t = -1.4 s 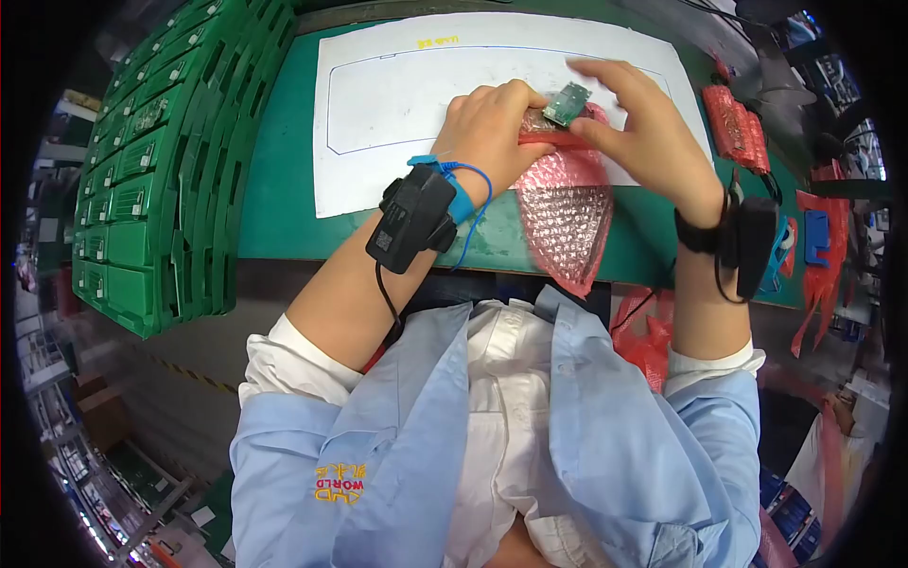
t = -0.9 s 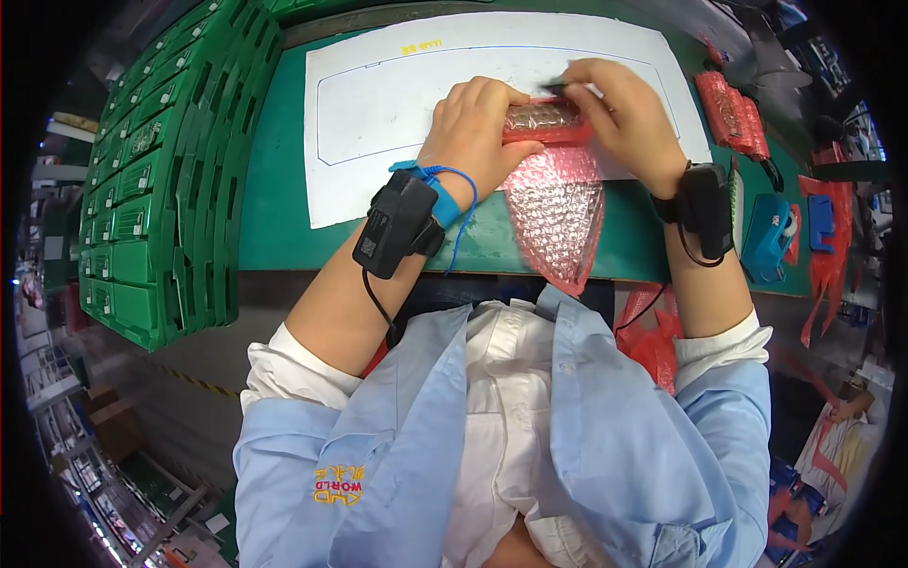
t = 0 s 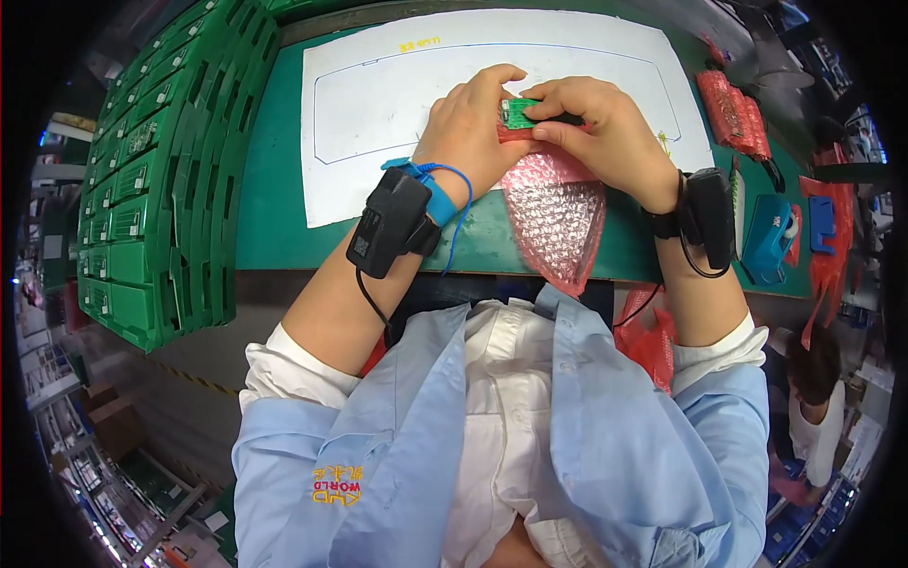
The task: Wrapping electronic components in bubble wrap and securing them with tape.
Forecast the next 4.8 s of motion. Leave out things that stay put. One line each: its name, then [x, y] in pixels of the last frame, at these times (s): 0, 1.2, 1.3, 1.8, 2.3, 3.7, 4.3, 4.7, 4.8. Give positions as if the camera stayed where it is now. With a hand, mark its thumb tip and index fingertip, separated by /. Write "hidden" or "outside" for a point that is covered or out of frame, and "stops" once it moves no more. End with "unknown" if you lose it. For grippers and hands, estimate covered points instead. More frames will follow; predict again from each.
small green circuit board: [524, 112] [525, 146] [523, 148] [521, 150] [553, 161] hidden hidden hidden hidden
pink bubble wrap bundle: [550, 177] [543, 176] [542, 179] [546, 178] [552, 182] [554, 167] [563, 163] [563, 170] [564, 170]
left hand: [530, 143]/[517, 72] [526, 150]/[518, 113] [524, 154]/[521, 114] [521, 160]/[515, 121] [533, 166]/[526, 124] [537, 150]/[558, 123] [531, 145]/[554, 129] [529, 157]/[561, 142] [526, 161]/[560, 147]
right hand: [540, 131]/[534, 110] [552, 157]/[543, 106] [553, 160]/[546, 109] [579, 194]/[558, 149] [564, 268]/[559, 246] [568, 152]/[562, 108] [540, 288]/[541, 261] [601, 208]/[597, 173] [598, 188]/[597, 149]

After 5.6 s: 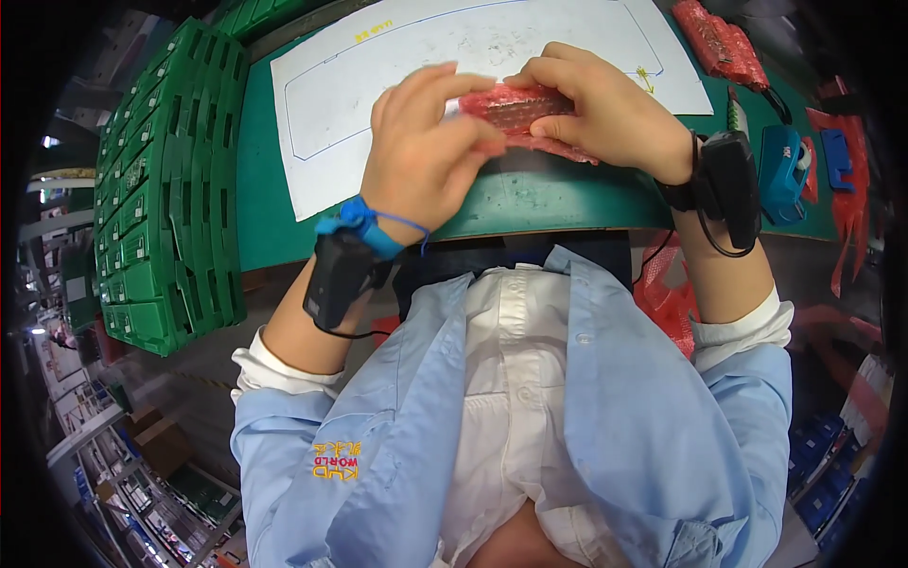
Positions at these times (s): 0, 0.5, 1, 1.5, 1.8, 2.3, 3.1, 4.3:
pink bubble wrap bundle: [516, 114] [531, 119] [523, 141] [515, 144] [523, 141] [559, 137] [534, 139] [531, 150]
left hand: [491, 151]/[492, 131] [496, 99]/[474, 98] [487, 116]/[465, 85] [457, 152]/[417, 117] [519, 148]/[541, 136] [535, 119]/[566, 128] [522, 131]/[537, 123] [526, 160]/[536, 130]
right hand: [542, 124]/[514, 83] [546, 110]/[523, 98] [533, 141]/[529, 111] [521, 169]/[526, 135] [546, 151]/[531, 133] [692, 168]/[686, 135] [800, 157]/[790, 162] [835, 205]/[828, 204]

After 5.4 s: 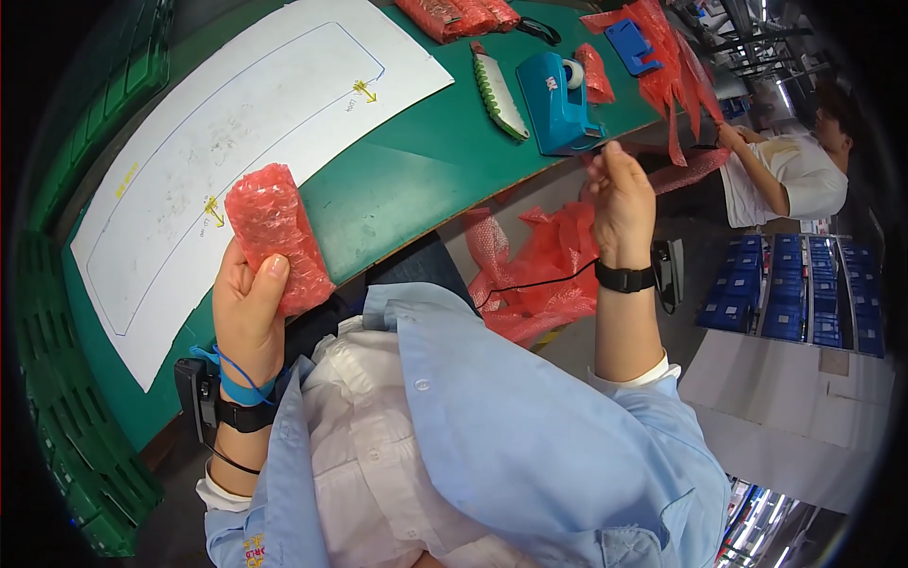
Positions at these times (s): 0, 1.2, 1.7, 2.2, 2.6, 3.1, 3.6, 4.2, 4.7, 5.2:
pink bubble wrap bundle: hidden [305, 222] [295, 250] [305, 281] [320, 299] [301, 257] [345, 252] outside [430, 14] [430, 14]
right hand: [617, 146]/[606, 150] [489, 246]/[475, 148] [323, 245]/[288, 147] [322, 261]/[318, 156] [372, 283]/[324, 176] [322, 270]/[323, 155] [323, 312]/[325, 154] [376, 4]/outside [371, 68]/[393, 21] [385, 93]/[427, 53]

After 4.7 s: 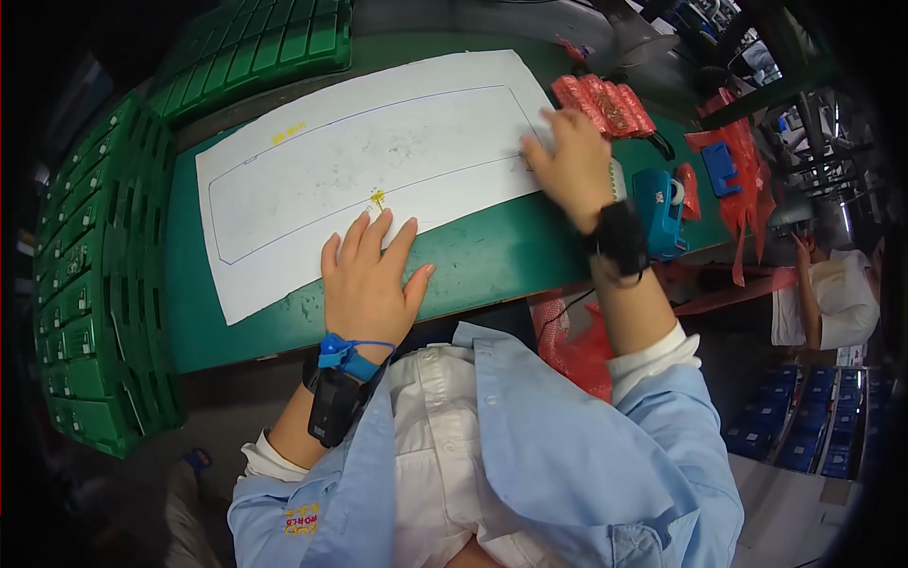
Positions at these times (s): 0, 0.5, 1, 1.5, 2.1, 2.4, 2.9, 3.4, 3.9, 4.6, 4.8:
teal tape dispenser: [658, 212] [658, 212] [658, 212] [667, 210] [699, 174] [696, 150] stops
blue tape dispenser: [721, 169] [721, 169] [721, 169] [721, 169] [721, 169] [721, 169] [715, 168] [718, 160] [719, 178] [733, 172] [751, 166]
white sheet with blue outline: [373, 165] [373, 165] [380, 164] [410, 190] stops
left hand: [424, 268]/[409, 223] [397, 281]/[392, 234] [245, 248]/[214, 222] [249, 280]/[227, 240] [237, 278]/[218, 242] [231, 279]/[215, 243] [215, 287]/[201, 255] unknown
right hand: [528, 140]/[553, 105] [533, 165]/[570, 142] [540, 179]/[572, 157] [654, 234]/[681, 243] [681, 185]/[697, 199] [685, 160]/[700, 171] [718, 180]/[725, 190] [714, 176]/[735, 178] [700, 205]/[716, 211] [725, 169]/[742, 178] [751, 177]/[759, 185]

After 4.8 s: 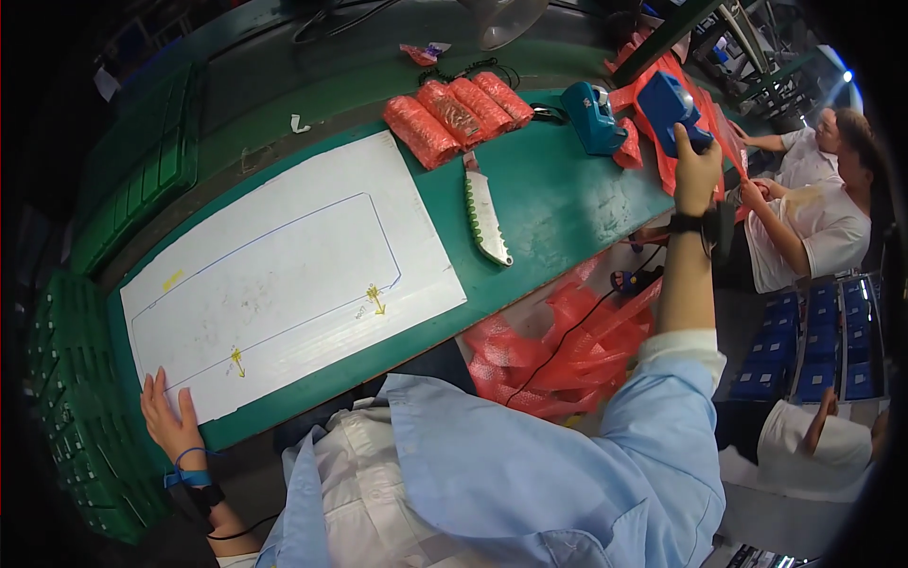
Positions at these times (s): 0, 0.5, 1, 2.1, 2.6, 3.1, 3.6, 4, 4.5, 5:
blue tape dispenser: [671, 112] [557, 155] [537, 165] [521, 178] stops
long pink bubble wrap strip: hidden hidden hidden hidden hidden hidden hidden [675, 158] [689, 163] [456, 313]
left hand: [175, 393]/[156, 371] [181, 388]/[159, 366] [176, 377]/[157, 358] [184, 373]/[160, 356] [198, 401]/[177, 372] [194, 406]/[174, 378] [191, 410]/[173, 384] [204, 401]/[191, 375] [226, 389]/[219, 363] [301, 405]/[329, 360]
right hand: [675, 125]/[689, 131] [560, 177]/[581, 171] [524, 191]/[555, 179] [337, 319]/[342, 274] [362, 354]/[357, 321] [613, 172]/[624, 161] [654, 157]/[660, 162] [652, 167]/[658, 175] [708, 175]/[702, 172] [386, 484]/[381, 474]

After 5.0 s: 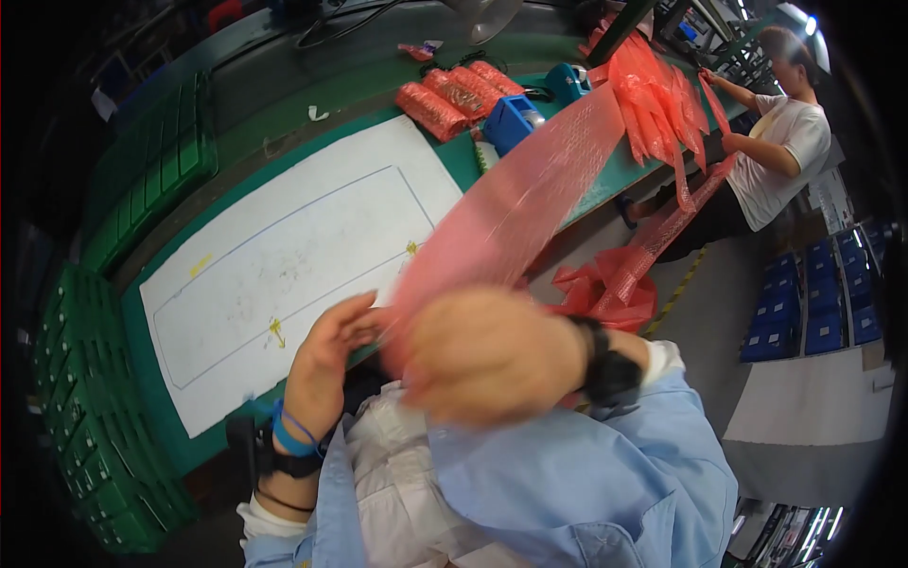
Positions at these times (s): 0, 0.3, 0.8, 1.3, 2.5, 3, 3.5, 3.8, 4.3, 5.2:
long pink bubble wrap strip: [504, 220] [469, 268] [389, 274] [467, 211] [342, 311] [339, 305] [346, 309] [324, 309] stops
left hand: [349, 344]/[373, 304] [360, 349]/[377, 310] [314, 393]/[313, 365] [342, 377]/[338, 363] [347, 338]/[330, 289] [345, 351]/[324, 304] [344, 336]/[324, 290] [323, 336]/[304, 301] [103, 463]/[86, 461] [232, 348]/[223, 338]
right hand: [448, 410]/[442, 399] [384, 483]/[372, 468] [374, 318]/[355, 298] [351, 284]/[344, 224] [409, 393]/[362, 364] [392, 372]/[355, 335] [382, 281]/[374, 234] [363, 323]/[330, 277] stops

